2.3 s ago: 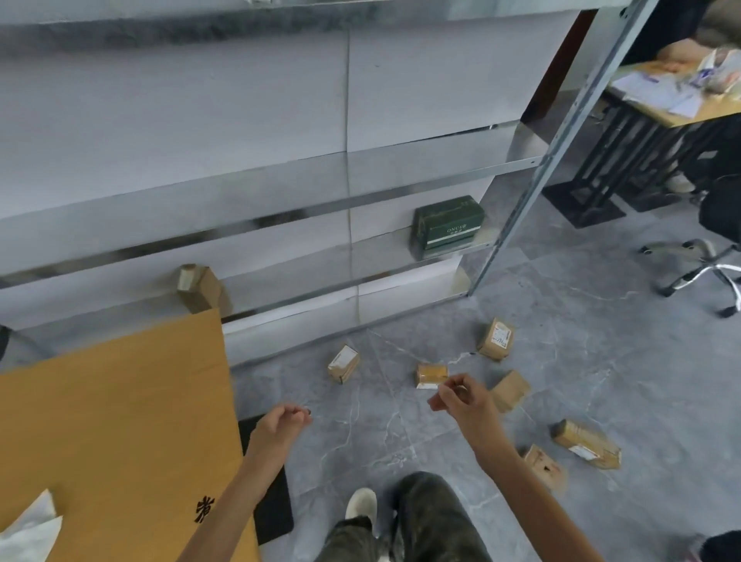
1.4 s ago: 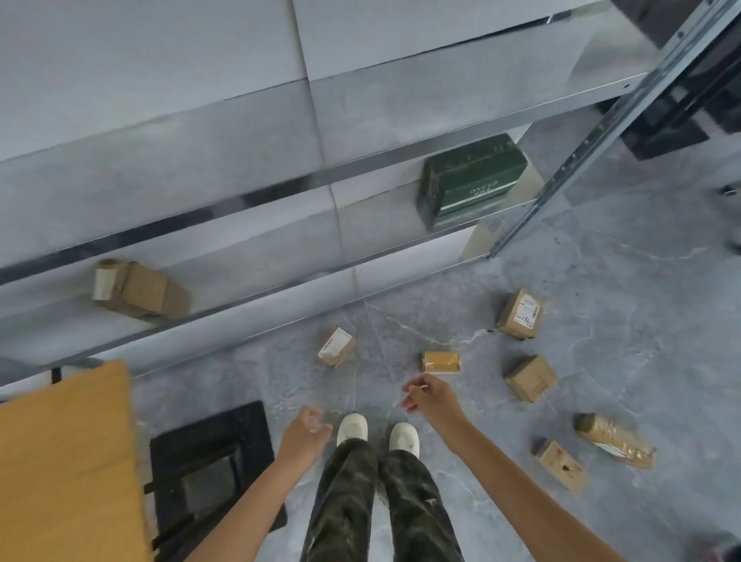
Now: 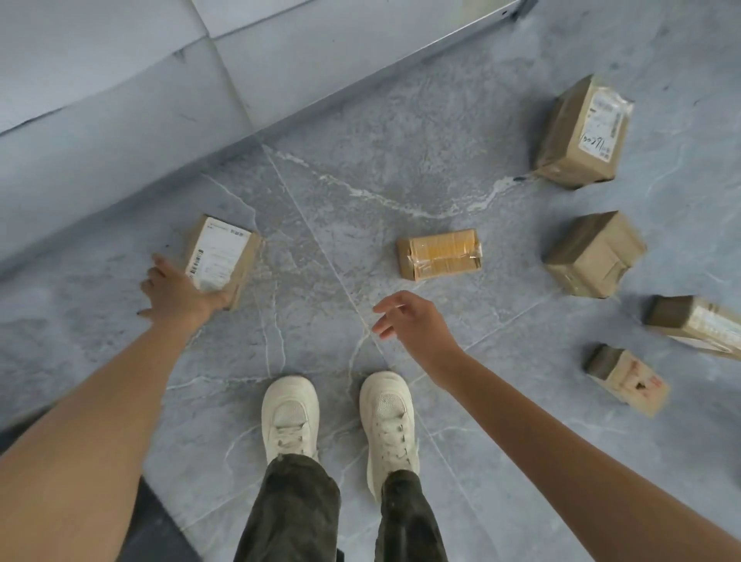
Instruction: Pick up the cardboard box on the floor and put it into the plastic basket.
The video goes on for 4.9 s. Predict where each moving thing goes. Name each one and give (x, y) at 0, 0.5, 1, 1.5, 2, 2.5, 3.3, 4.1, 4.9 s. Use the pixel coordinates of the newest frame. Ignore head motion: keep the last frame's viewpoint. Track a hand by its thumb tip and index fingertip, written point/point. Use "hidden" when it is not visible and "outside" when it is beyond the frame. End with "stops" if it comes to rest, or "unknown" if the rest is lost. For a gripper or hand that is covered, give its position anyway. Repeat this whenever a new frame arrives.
small cardboard box with a white label: (221, 261) (286, 275) hidden hidden hidden hidden hidden hidden hidden
left hand: (230, 299)/(154, 261) (280, 329)/(245, 259) unknown
right hand: (396, 313)/(374, 312) (401, 321)/(392, 318) unknown

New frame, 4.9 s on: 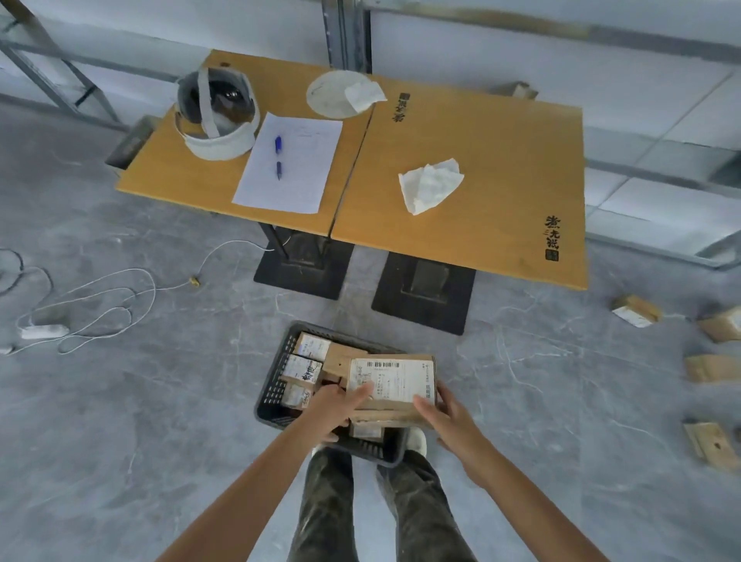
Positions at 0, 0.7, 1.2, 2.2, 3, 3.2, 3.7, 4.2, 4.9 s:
small cardboard box with a white label: (391, 388) (373, 394) (384, 371) (368, 357) hidden hidden hidden hidden hidden
left hand: (371, 378)/(356, 391) (355, 398)/(355, 395) (362, 387)/(363, 381) (428, 195)/(441, 189) outside outside outside outside outside
right hand: (411, 393)/(421, 372) (382, 402)/(393, 399) (391, 389)/(398, 385) (497, 247)/(482, 237) outside outside outside outside outside

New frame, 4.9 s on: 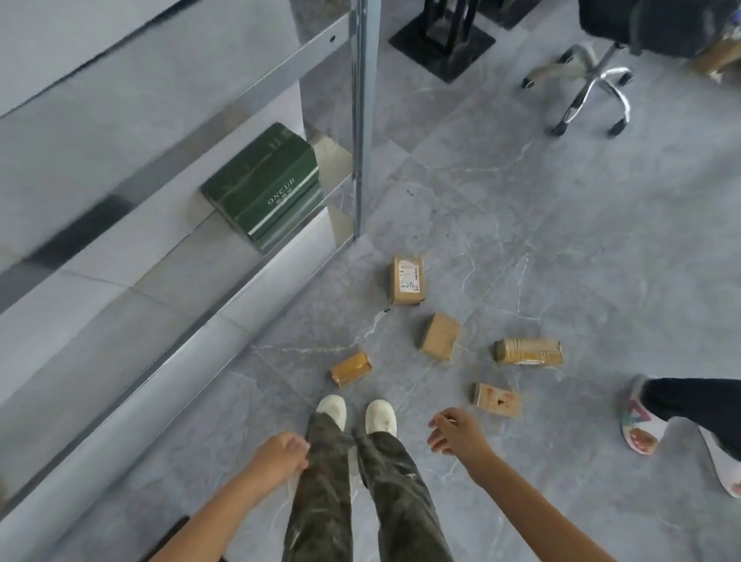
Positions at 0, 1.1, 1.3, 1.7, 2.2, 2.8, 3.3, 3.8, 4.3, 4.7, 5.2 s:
cardboard box with orange tape: (351, 369) (361, 361) (376, 319) (417, 183) (390, 84) hidden hidden hidden hidden hidden hidden
left hand: (304, 445)/(310, 453) (344, 370)/(346, 354) (354, 328)/(353, 307) (397, 112)/(396, 110) (311, 27)/outside unknown
right hand: (439, 417)/(431, 426) (380, 362)/(381, 352) (398, 321)/(399, 304) (460, 178)/(465, 164) (506, 98)/outside unknown

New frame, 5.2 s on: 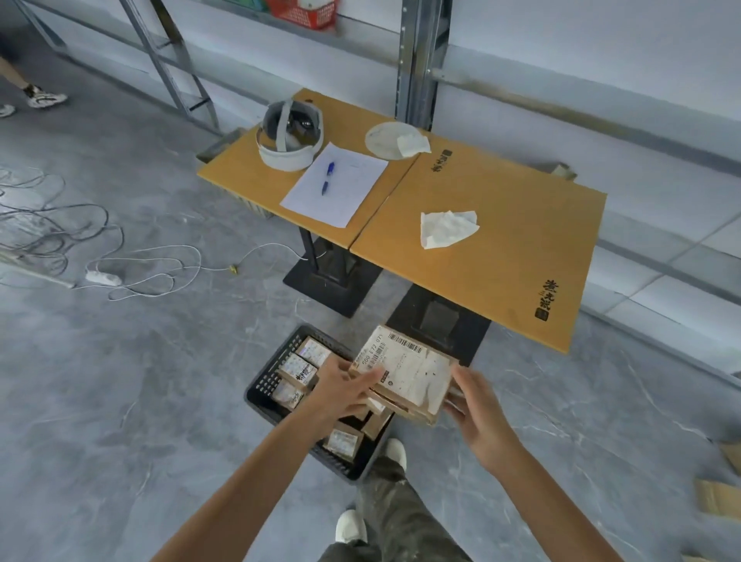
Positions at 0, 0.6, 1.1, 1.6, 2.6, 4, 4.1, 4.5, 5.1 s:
cardboard box with orange tape: (403, 373) (365, 345) (288, 383) (282, 383) (254, 342) hidden hidden hidden hidden
left hand: (386, 370)/(365, 369) (334, 343)/(336, 354) (261, 371)/(263, 376) (261, 379)/(269, 381) (270, 311)/(280, 312) outside outside outside outside
right hand: (447, 369)/(441, 370) (378, 350)/(399, 346) (294, 391)/(312, 398) (283, 395)/(302, 393) (319, 330)/(316, 328) outside outside outside outside

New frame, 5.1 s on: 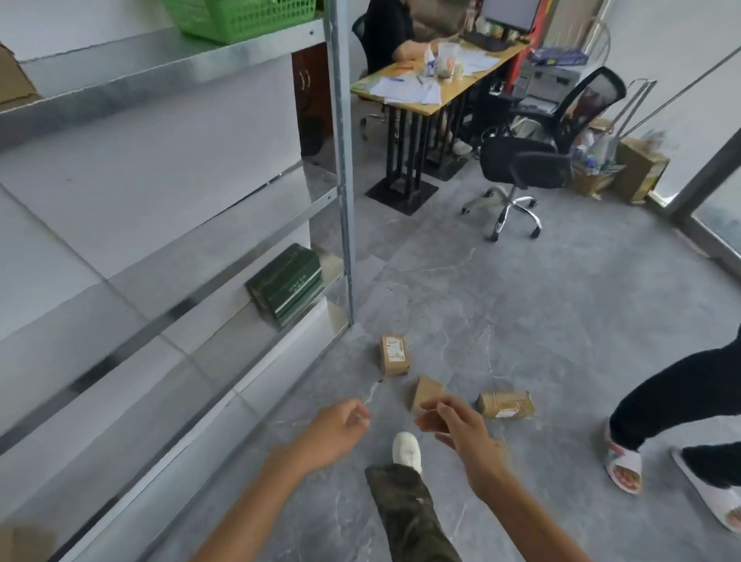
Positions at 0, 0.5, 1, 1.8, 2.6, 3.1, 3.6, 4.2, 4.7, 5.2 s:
cardboard box with handwritten 100291 label: (395, 353) (395, 353) (395, 353) (394, 351) (430, 272) (415, 209) (349, 210) (261, 349) outside outside
left hand: (367, 418)/(370, 414) (393, 338)/(396, 337) (343, 303)/(345, 307) (394, 358)/(392, 358) (425, 266)/(418, 266) (387, 190)/(388, 200) (311, 187)/(315, 198) (258, 408)/(196, 368) outside unknown
right hand: (441, 407)/(421, 411) (459, 330)/(448, 331) (429, 348)/(424, 349) (402, 358)/(409, 357) (439, 266)/(446, 262) (433, 194)/(439, 187) (377, 201)/(375, 191) (318, 348)/(307, 332) outside unknown

